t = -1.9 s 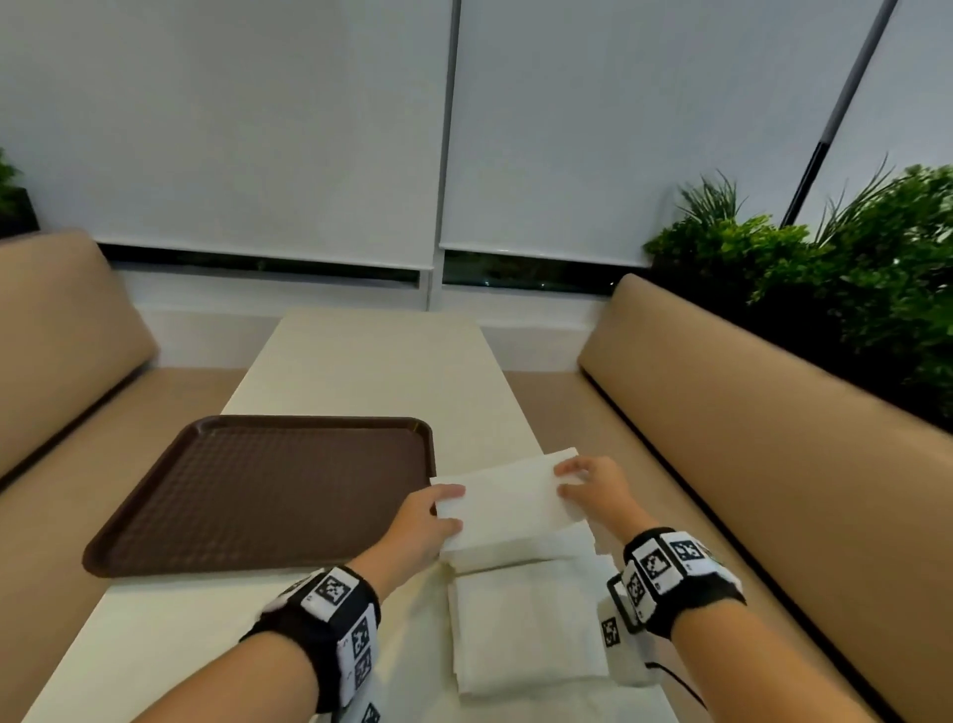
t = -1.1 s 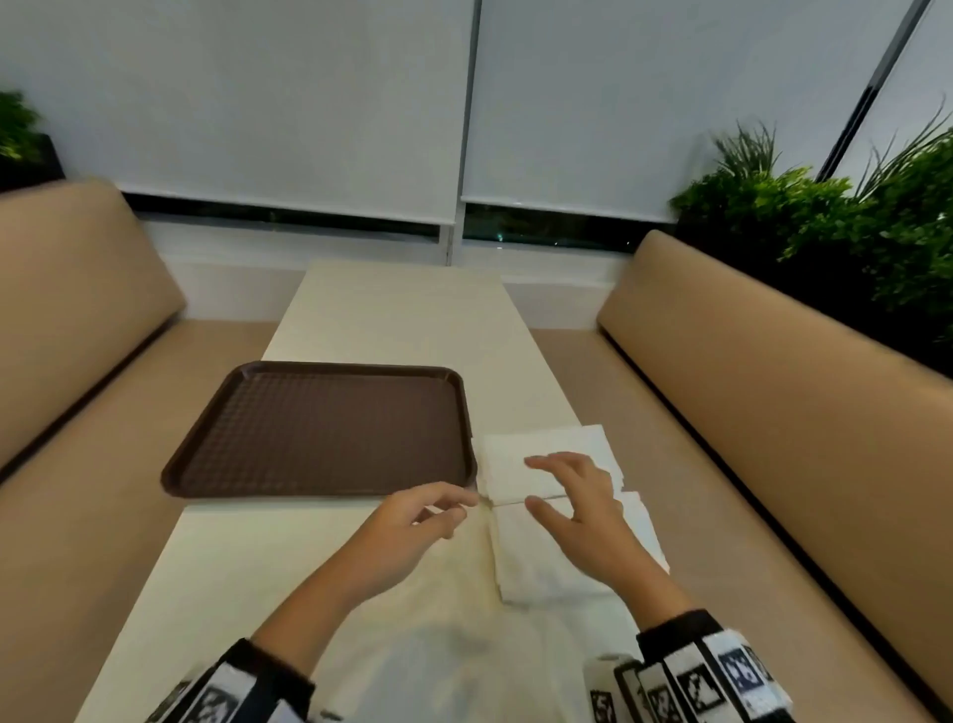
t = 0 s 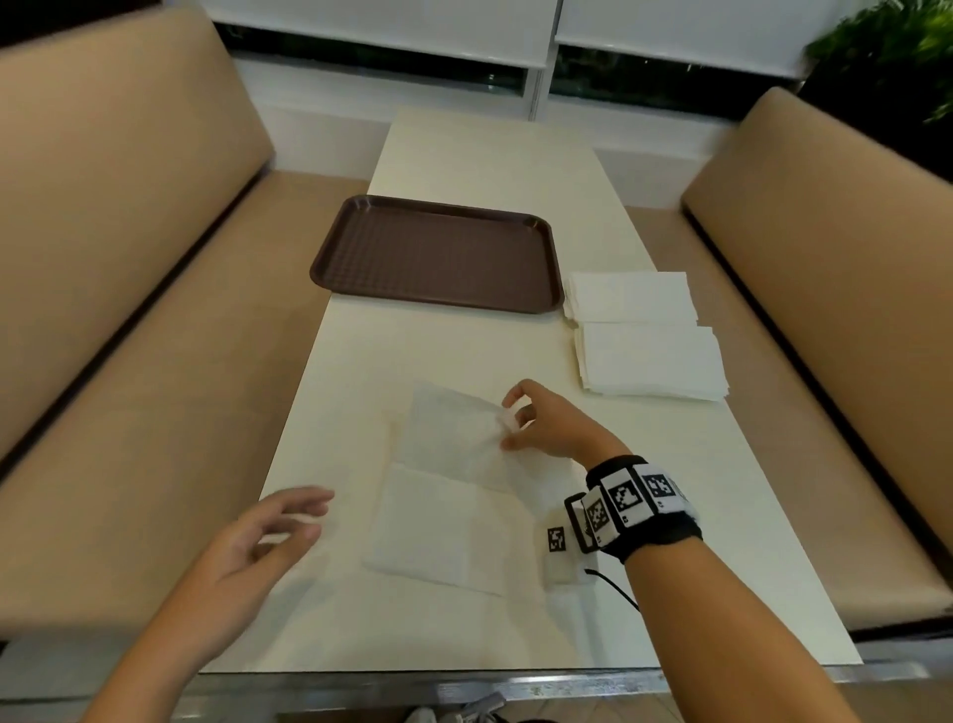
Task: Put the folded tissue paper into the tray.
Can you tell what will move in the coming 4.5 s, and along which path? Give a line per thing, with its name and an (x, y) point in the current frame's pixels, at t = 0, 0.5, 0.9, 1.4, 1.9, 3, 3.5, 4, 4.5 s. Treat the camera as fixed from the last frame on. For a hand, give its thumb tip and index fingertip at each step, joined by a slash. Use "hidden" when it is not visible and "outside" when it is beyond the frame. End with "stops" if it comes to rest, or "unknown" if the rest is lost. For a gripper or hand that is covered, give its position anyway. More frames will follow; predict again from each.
thin white tissue sheet: (462, 486) (548, 385) (578, 313) (563, 333) (575, 402) (601, 343) (639, 285) (636, 297) (636, 297)
stack of white tissues: (651, 362) (651, 362) (651, 362) (651, 362) (651, 362) (651, 362) (651, 362) (651, 362) (618, 378)
left hand: (333, 530)/(337, 497) (484, 365)/(496, 349) (515, 292)/(512, 272) (487, 247)/(556, 270) (575, 336)/(601, 342) (522, 318)/(540, 307) (599, 278)/(592, 280) (608, 316)/(565, 296) (596, 347)/(547, 346)
right hand: (502, 446)/(505, 412) (601, 325)/(597, 300) (660, 316)/(634, 300) (577, 329)/(586, 327) (580, 292)/(576, 266) (673, 335)/(663, 324) (698, 284)/(681, 284) (690, 304)/(705, 316) (637, 369)/(687, 359)

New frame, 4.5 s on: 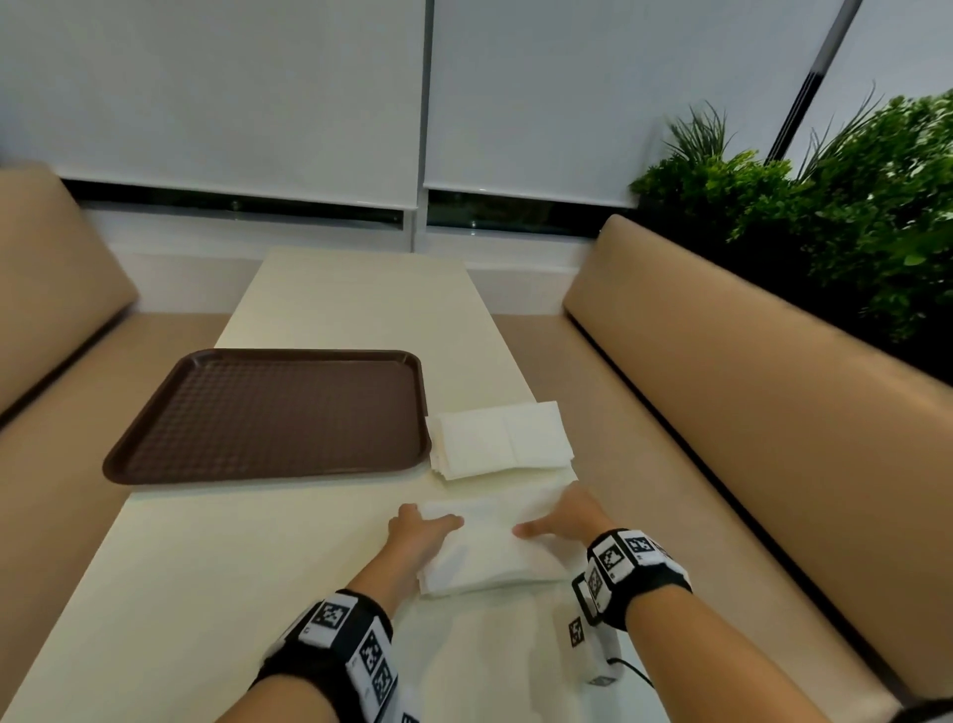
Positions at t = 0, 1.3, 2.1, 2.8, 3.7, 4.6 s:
stack of white tissues: (491, 544) (329, 710) outside outside (254, 432) (275, 419)
left hand: (461, 511)/(414, 509) outside/(245, 661) outside/(196, 680) outside (205, 437)/(205, 440) (219, 421)/(215, 419)
right hand: (512, 528)/(568, 499) (453, 682)/(449, 596) outside/(407, 615) outside/(404, 687) (323, 425)/(309, 405) (338, 419)/(330, 396)

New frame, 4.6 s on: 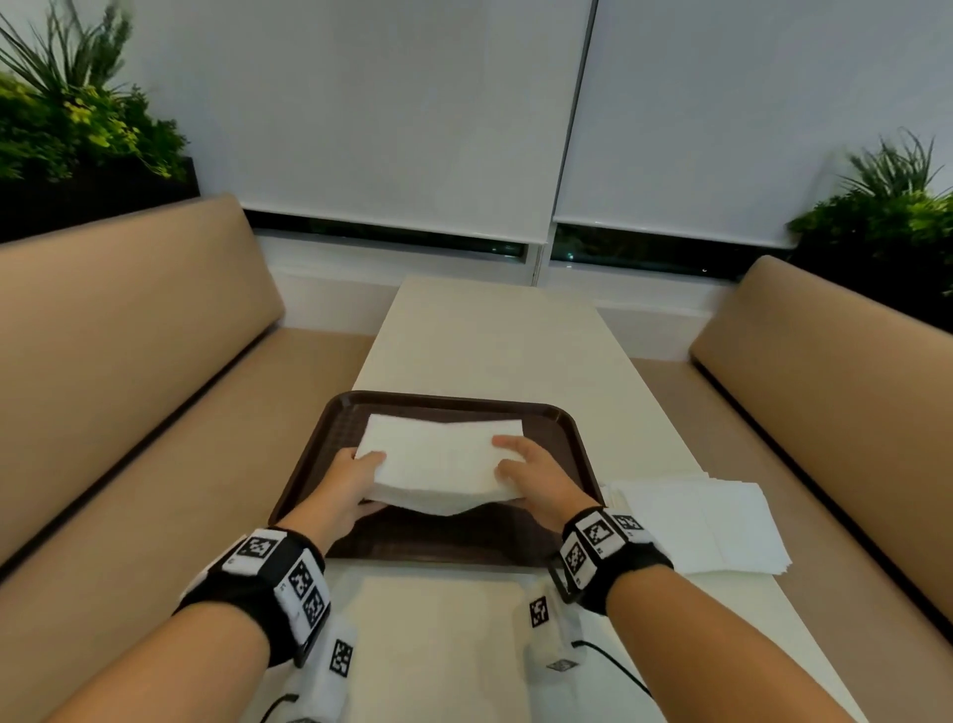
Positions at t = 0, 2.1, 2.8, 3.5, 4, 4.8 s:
stack of white tissues: (439, 464) (449, 503) stops
stack of creased white tissues: (700, 528) (664, 595) outside outside outside outside
left hand: (382, 457)/(375, 452) outside/(363, 662) outside outside/(392, 698) outside/(402, 688) outside/(427, 709)
right hand: (500, 471)/(489, 442) (696, 600)/(670, 560) outside outside/(667, 701) outside/(649, 706) outside/(634, 692)

